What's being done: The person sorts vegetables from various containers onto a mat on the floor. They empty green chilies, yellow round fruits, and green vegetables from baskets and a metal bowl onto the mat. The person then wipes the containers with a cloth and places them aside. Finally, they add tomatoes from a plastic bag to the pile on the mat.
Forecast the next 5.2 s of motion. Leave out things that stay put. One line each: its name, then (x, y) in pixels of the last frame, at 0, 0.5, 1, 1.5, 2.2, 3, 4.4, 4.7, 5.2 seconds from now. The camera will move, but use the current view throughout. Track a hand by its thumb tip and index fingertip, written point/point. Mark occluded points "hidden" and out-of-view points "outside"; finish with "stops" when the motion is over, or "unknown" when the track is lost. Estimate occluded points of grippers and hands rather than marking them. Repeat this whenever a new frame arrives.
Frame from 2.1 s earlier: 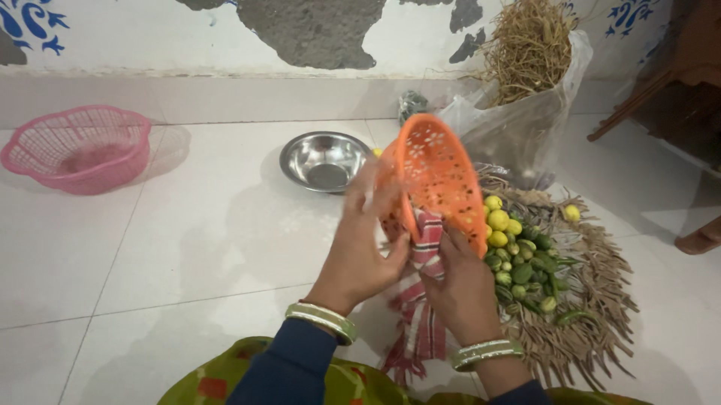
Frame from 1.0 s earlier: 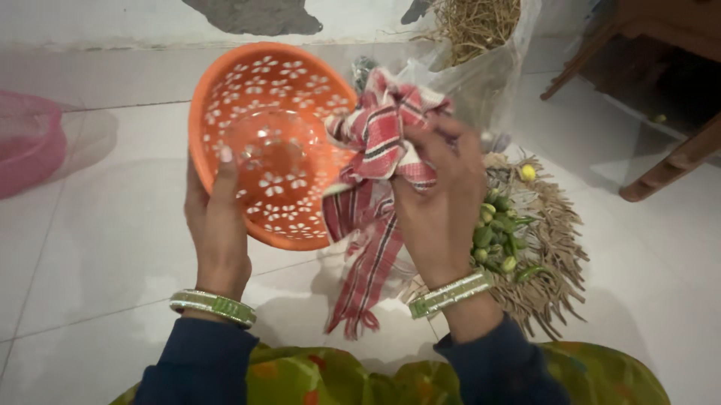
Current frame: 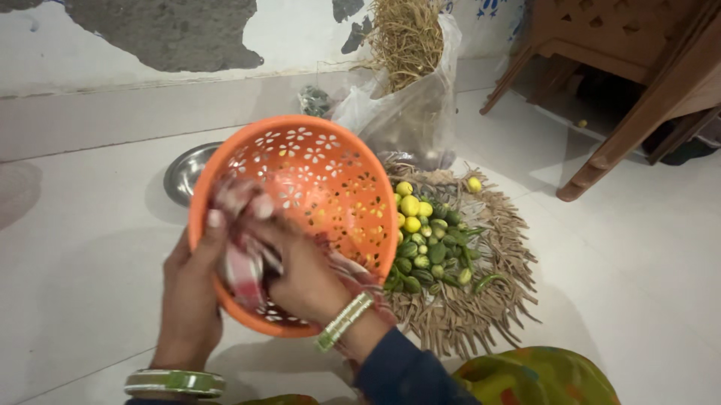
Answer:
orange plastic basket: (295, 223) (258, 224) hidden (187, 248) (177, 235) (199, 268) stops
red and white checked cloth: (250, 247) (304, 197) (293, 296) (378, 268) (371, 263) (103, 230) (120, 331) (194, 241) (459, 150)
pink plastic basket: outside outside outside outside outside outside outside (63, 163) (393, 143)
left hand: (215, 221)/(232, 208) (249, 225)/(227, 177) (195, 237)/(157, 236) (227, 269)/(235, 274) (244, 266)/(235, 265) (39, 254)/outside outside (59, 163)/(47, 157) (392, 158)/(395, 153)
right hand: (266, 282)/(238, 224) (319, 211)/(302, 189) (315, 283)/(298, 254) (394, 262)/(397, 236) (386, 264)/(387, 231) (123, 248)/(133, 210) (151, 330)/(125, 307) (239, 236)/(233, 202) (419, 247)/(434, 176)

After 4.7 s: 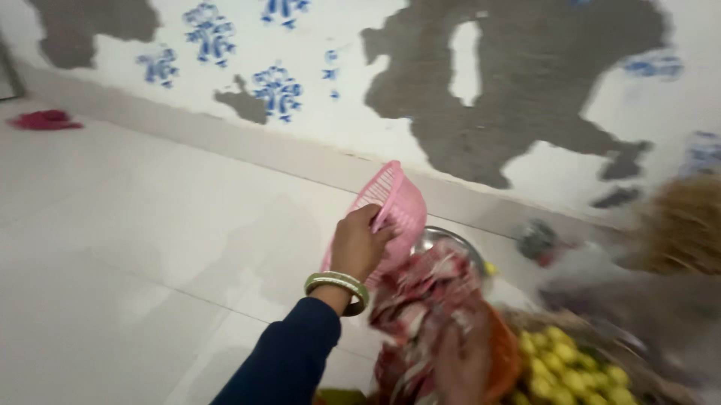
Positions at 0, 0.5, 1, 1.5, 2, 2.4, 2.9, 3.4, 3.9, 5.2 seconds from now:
red and white checked cloth: (419, 309) outside (714, 381) (675, 365) (635, 351) (593, 339) outside outside outside outside
pink plastic basket: (383, 223) (680, 354) outside outside outside (533, 359) (499, 314) (553, 354) (528, 318) (586, 369)
left hand: (395, 229)/(388, 222) (677, 370)/(676, 362) (596, 389)/outside (574, 367)/(580, 404) (507, 326)/(534, 345) (473, 319)/(500, 326) (425, 288)/(448, 281) (469, 311)/(498, 311) (453, 305)/(481, 297) (514, 336)/(489, 293)
right hand: (452, 327)/(461, 299) outside outside/(704, 402) outside/(710, 343) outside/(712, 395) (582, 397)/(619, 401) outside outside/(692, 401) outside outside

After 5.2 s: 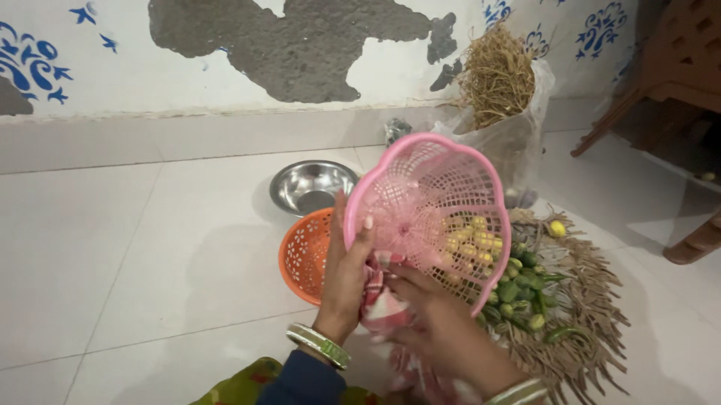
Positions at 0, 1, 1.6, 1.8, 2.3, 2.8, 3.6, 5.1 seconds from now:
orange plastic basket: (313, 255) (313, 255) (313, 255) (313, 255) (313, 255) (313, 255) (275, 227) (241, 248)
red and white checked cloth: (389, 306) (459, 263) (405, 277) (395, 288) (342, 291) (352, 274) (411, 277) (386, 263)
pink plastic basket: (428, 225) (453, 267) (303, 178) (225, 214) (143, 298) (72, 332) stops
steel bowl: (313, 187) (313, 187) (313, 187) (313, 187) (313, 187) (313, 187) (313, 187) (352, 215)
left hand: (369, 225)/(344, 198) (426, 256)/(412, 200) (275, 219)/(223, 201) (179, 247)/(169, 266) (163, 318)/(186, 324) (287, 254)/(295, 253) (326, 284)/(326, 234) (323, 205)/(335, 212)
right hand: (391, 334)/(388, 283) (459, 248)/(447, 218) (421, 253)/(411, 231) (414, 252)/(411, 239) (344, 279)/(340, 265) (360, 270)/(358, 252) (431, 262)/(433, 253) (386, 291)/(393, 246)

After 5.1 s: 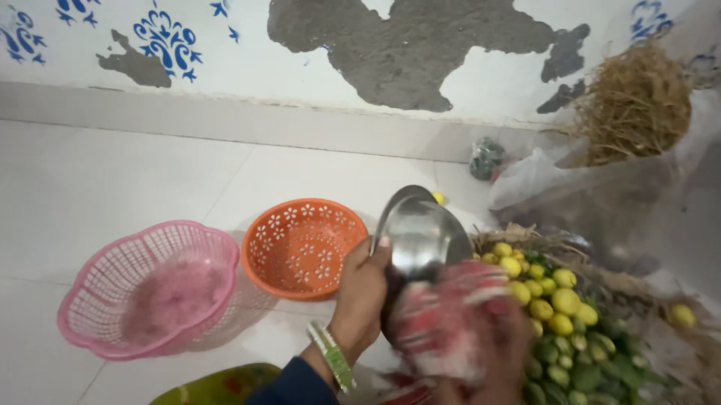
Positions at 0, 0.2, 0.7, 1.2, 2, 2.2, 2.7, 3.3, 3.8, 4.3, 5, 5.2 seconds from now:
red and white checked cloth: (451, 321) (446, 331) (453, 253) (525, 275) (480, 246) (538, 291) (431, 290) (548, 372) (459, 358) (447, 350) (447, 358) (429, 371)
steel bowl: (422, 250) (416, 251) (424, 321) (422, 294) (436, 321) (424, 289) (408, 256) (413, 290) (450, 271) (437, 279) (465, 322) (442, 327)
left hand: (391, 235)/(403, 244) (379, 257)/(405, 271) (381, 274)/(398, 326) (323, 264)/(358, 256) (383, 282)/(384, 349) (332, 265)/(364, 278) (383, 284)/(410, 292) (413, 350)/(428, 348) (422, 349)/(434, 317) (378, 263)/(392, 257) (399, 282)/(421, 273) (390, 282)/(411, 277)
right hand: (444, 353)/(463, 303) (392, 379)/(405, 328) (436, 267)/(446, 234) (559, 265)/(539, 256) (481, 255)/(496, 229) (563, 283)/(529, 274) (409, 314)/(440, 272) (619, 324)/(618, 287) (461, 389)/(465, 314) (426, 364)/(437, 311) (404, 350)/(409, 295) (420, 388)/(405, 335)

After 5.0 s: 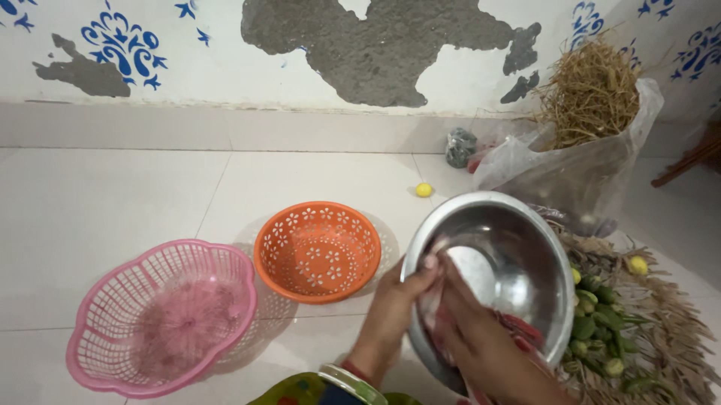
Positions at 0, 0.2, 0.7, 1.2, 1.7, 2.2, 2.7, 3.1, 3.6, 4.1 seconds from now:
red and white checked cloth: (473, 321) (457, 336) (479, 280) (484, 282) (451, 254) (451, 339) (464, 331) (442, 332) (493, 293) (492, 288)
steel bowl: (488, 287) (468, 295) (455, 259) (460, 259) (446, 260) (440, 252) (445, 258) (434, 250) (448, 260) (461, 253)
left hand: (431, 261)/(441, 252) (422, 262)/(433, 256) (407, 258)/(411, 243) (413, 261)/(416, 248) (412, 263)/(414, 245) (416, 268)/(401, 226) (414, 265)/(398, 229) (407, 255)/(394, 222) (423, 256)/(416, 227) (429, 269)/(431, 226)
right hand: (435, 320)/(430, 273) (452, 350)/(430, 308) (460, 290)/(446, 264) (433, 277)/(419, 254) (431, 272)/(420, 241) (430, 307)/(430, 278) (438, 298)/(425, 264) (435, 314)/(426, 283) (419, 282)/(420, 248) (451, 290)/(454, 269)

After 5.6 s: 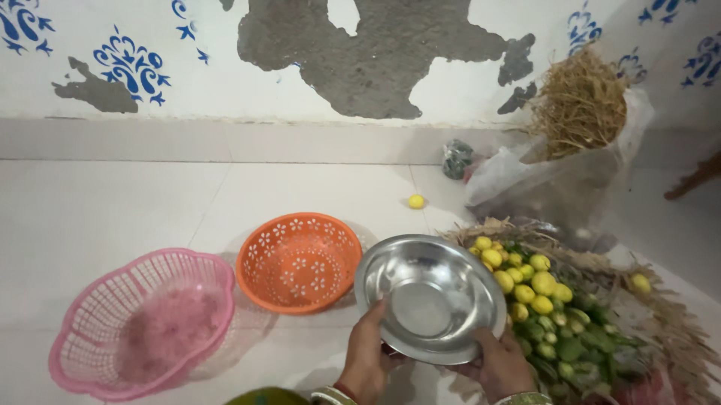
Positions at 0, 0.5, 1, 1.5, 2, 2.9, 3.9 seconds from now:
steel bowl: (429, 299) (411, 256) (379, 244) (344, 242) stops
clear plastic bag of tomatoes: (477, 168) (477, 168) (477, 168) (477, 168) (477, 168) (478, 169) (407, 233)
left hand: (380, 302)/(394, 309) (337, 269)/(330, 269) (353, 275)/(352, 284) (415, 264)/(422, 258) (468, 215)/(468, 209) (449, 238)/(443, 228) (415, 231)/(417, 234)
right hand: (476, 329)/(477, 318) (435, 282)/(447, 272) (400, 273)/(405, 273) (427, 233)/(431, 218) (525, 235)/(515, 215) (481, 201)/(488, 189) (493, 268)/(489, 258)

